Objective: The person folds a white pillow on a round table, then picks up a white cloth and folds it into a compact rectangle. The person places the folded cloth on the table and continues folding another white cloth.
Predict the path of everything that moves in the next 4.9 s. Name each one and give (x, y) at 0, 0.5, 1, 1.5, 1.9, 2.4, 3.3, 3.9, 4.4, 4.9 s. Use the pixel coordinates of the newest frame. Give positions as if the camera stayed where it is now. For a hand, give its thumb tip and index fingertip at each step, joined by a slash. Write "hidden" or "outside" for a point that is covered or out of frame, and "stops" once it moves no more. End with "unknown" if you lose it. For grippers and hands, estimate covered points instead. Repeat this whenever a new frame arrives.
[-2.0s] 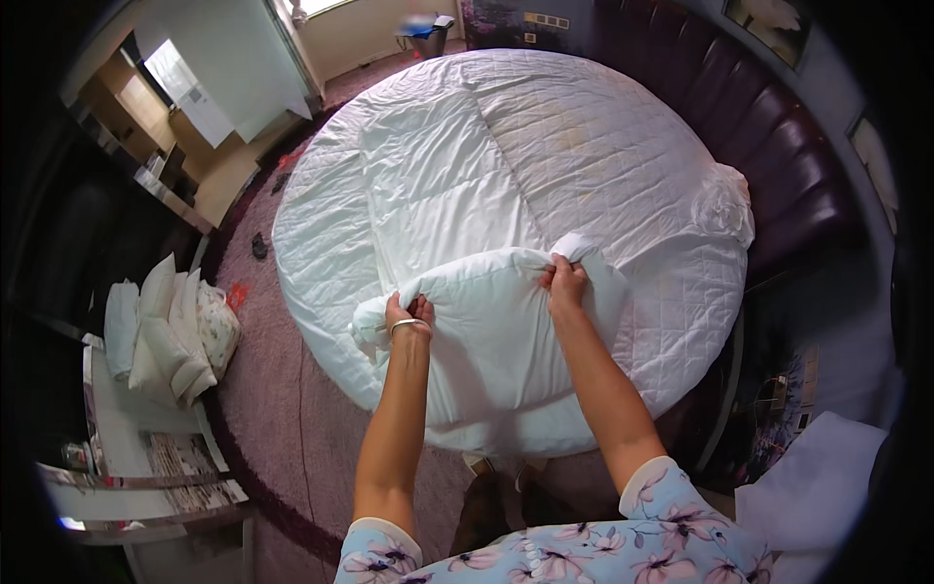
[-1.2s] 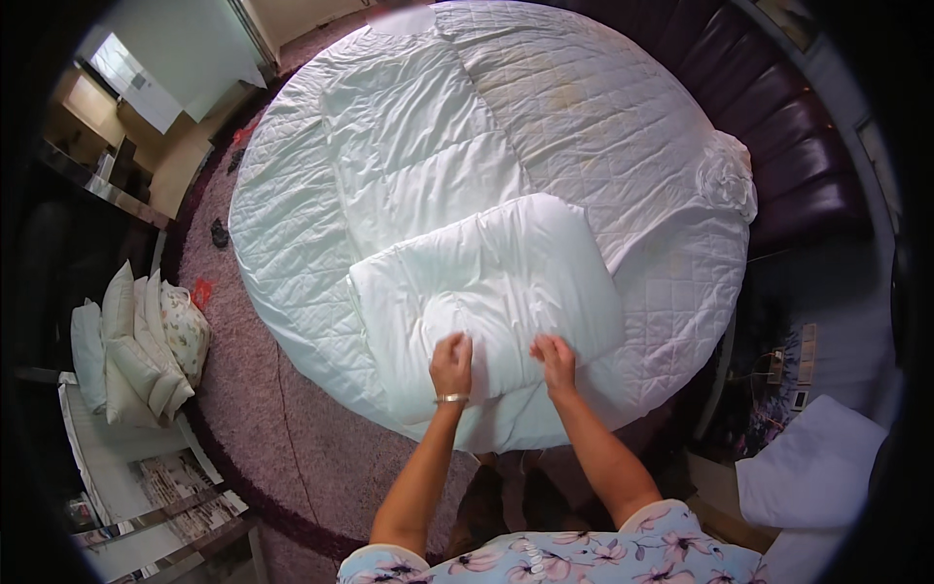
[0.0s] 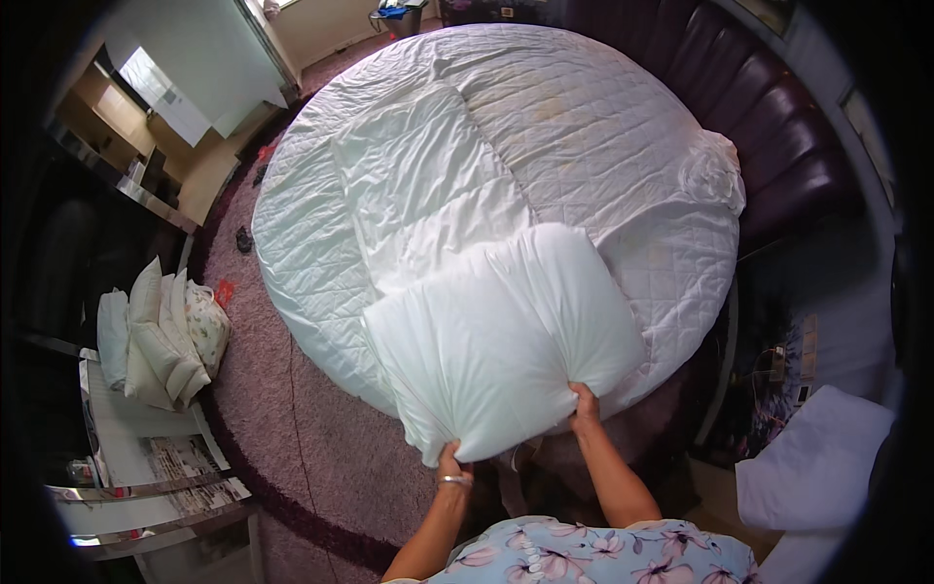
white duvet: (489, 314) (520, 351) (488, 283) (463, 241) (463, 236) (464, 248) (496, 346) (480, 321) (476, 291) (476, 301)
left hand: (455, 440)/(455, 436) (497, 486)/(498, 483) (386, 323)/(400, 321) (468, 315)/(443, 283) (461, 287)/(442, 261) (421, 359)/(424, 367) (428, 469)/(430, 462) (362, 344)/(382, 349) (441, 289)/(410, 270) (443, 294)/(416, 281)
right hand: (572, 383)/(566, 381) (608, 425)/(603, 421) (543, 264)/(540, 266) (497, 305)/(510, 269) (498, 276)/(514, 252) (540, 289)/(537, 295) (588, 406)/(581, 402) (541, 288)/(542, 301) (530, 242)/(552, 222) (511, 259)/(529, 243)

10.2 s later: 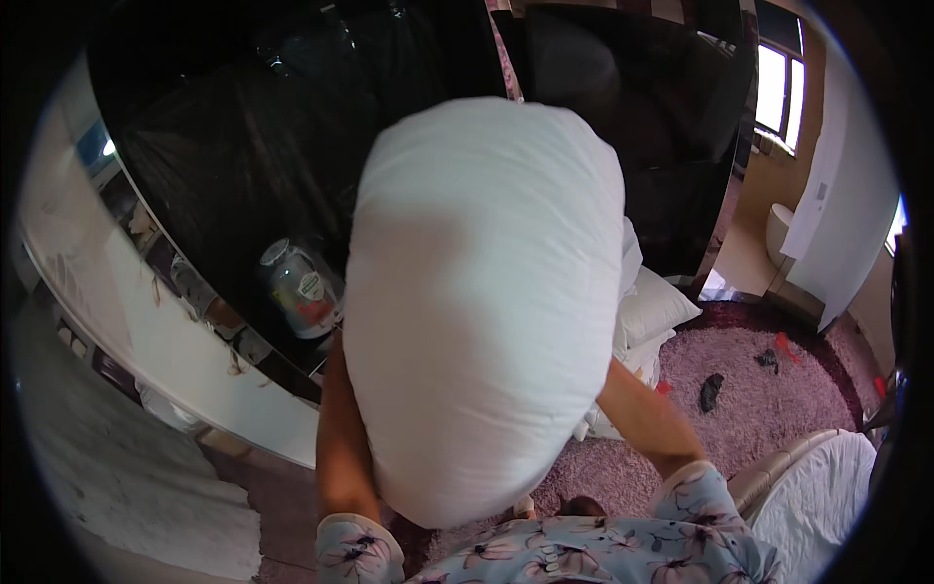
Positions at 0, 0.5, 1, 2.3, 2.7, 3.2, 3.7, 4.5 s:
white duvet: (482, 307) (443, 218) (443, 213) (532, 426) stops
left hand: (376, 319)/(380, 327) (375, 218)/(376, 229) (348, 236)/(342, 247) (555, 539)/(581, 536) (562, 556)/(556, 550) outside outside outside

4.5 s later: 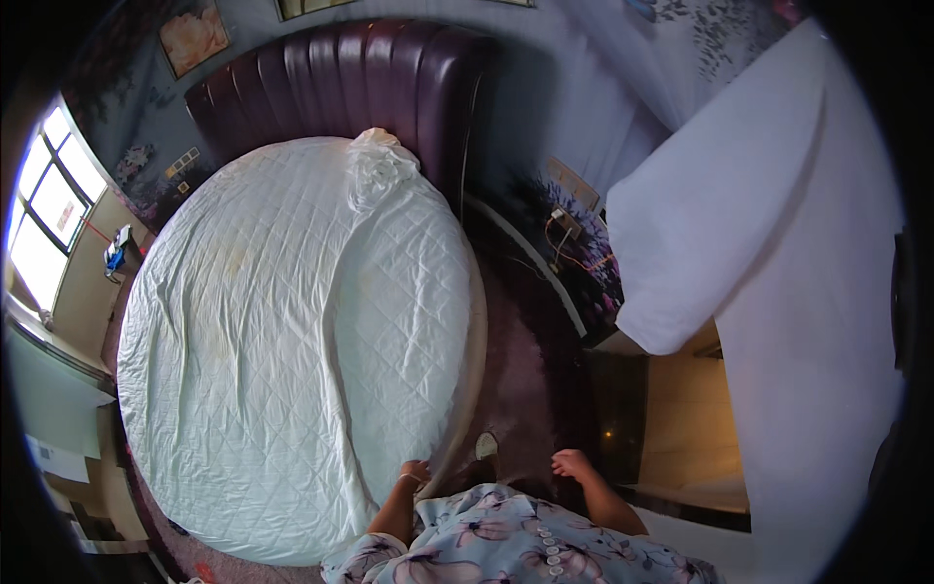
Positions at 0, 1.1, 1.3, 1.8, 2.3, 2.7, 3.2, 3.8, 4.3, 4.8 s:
white cloth: (378, 181) (378, 181) (378, 181) (371, 184) (363, 207) (400, 262) (427, 286) (463, 347) (496, 492) outside
white cloth: (376, 149) (376, 149) (376, 149) (376, 149) (376, 149) (363, 159) (361, 178) (422, 324) (432, 434) (405, 534)
left hand: (422, 476)/(419, 473) (447, 367)/(451, 372) (443, 380)/(447, 382) (500, 330)/(505, 335) (393, 244)/(397, 255) (432, 267)/(432, 277) (466, 288)/(465, 303) (483, 338)/(477, 346) (508, 464)/(497, 471) (479, 571)/(470, 574)
right hand: (551, 455)/(549, 457) (464, 218)/(465, 222) (427, 203)/(429, 199) (386, 189)/(390, 168) (389, 224)/(387, 224) (374, 185)/(377, 171) (376, 190)/(381, 187) (457, 321)/(459, 325) (463, 411)/(465, 413) (434, 538)/(434, 540)

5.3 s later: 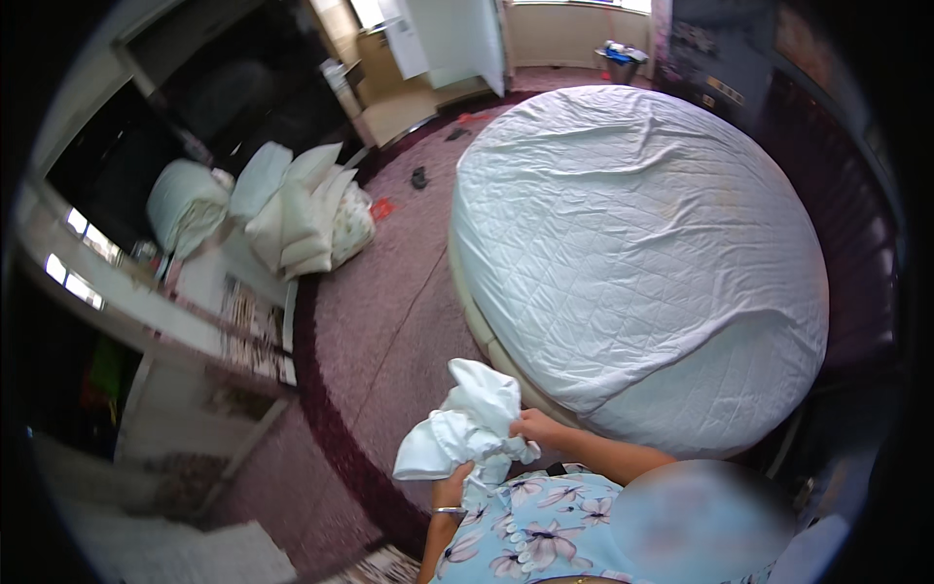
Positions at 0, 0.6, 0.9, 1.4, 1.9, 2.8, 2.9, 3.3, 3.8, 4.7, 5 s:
white cloth: (450, 450) (546, 249) (545, 262) (536, 231) (499, 199) (509, 203) (509, 200) (502, 187) (471, 159) (493, 147) (489, 145)
white cloth: (487, 394) (616, 296) stops
left hand: (471, 464)/(460, 449) (521, 273)/(525, 270) (520, 266)/(523, 272) (493, 204)/(504, 195) (478, 158)/(500, 164) (507, 232)/(511, 231) (508, 218)/(512, 216) (504, 217)/(514, 213) (513, 173)/(521, 172) (465, 151)/(471, 143) (456, 129)/(459, 123)
right hand: (511, 433)/(508, 435) (593, 329)/(595, 326) (554, 339)/(557, 337) (554, 315)/(561, 314) (535, 268)/(517, 257) (559, 240)/(553, 235) (565, 238)/(557, 232) (556, 217)/(547, 212) (504, 183)/(525, 151) (606, 175)/(610, 154) (630, 172)/(636, 165)

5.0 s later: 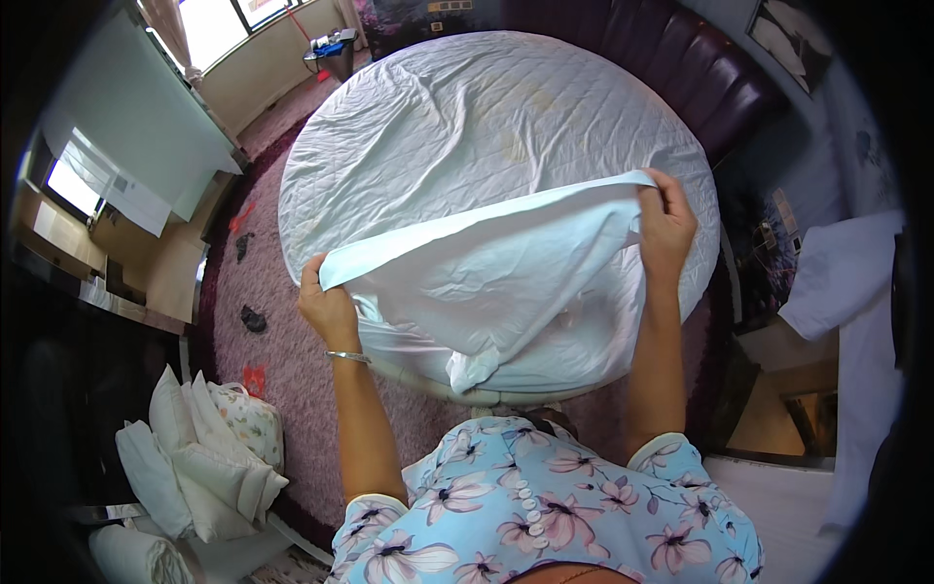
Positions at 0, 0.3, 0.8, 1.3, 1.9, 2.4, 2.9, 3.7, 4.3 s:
white cloth: (489, 277) (485, 296) (493, 338) (504, 330) (529, 319) (514, 353) (552, 317) (516, 345) (520, 318)
left hand: (329, 268)/(326, 257) (354, 265)/(351, 259) (488, 309)/(481, 291) (474, 308)/(481, 300) (478, 320)/(478, 326) (506, 326)/(507, 327) (478, 345)/(477, 339) (496, 339)/(493, 332) (432, 332)/(430, 333)
right hand: (647, 188)/(644, 176) (610, 237)/(611, 236) (488, 317)/(488, 300) (512, 289)/(508, 285) (556, 270)/(547, 272) (511, 339)/(518, 328) (624, 237)/(616, 241) (522, 320)/(521, 312) (577, 254)/(576, 249)

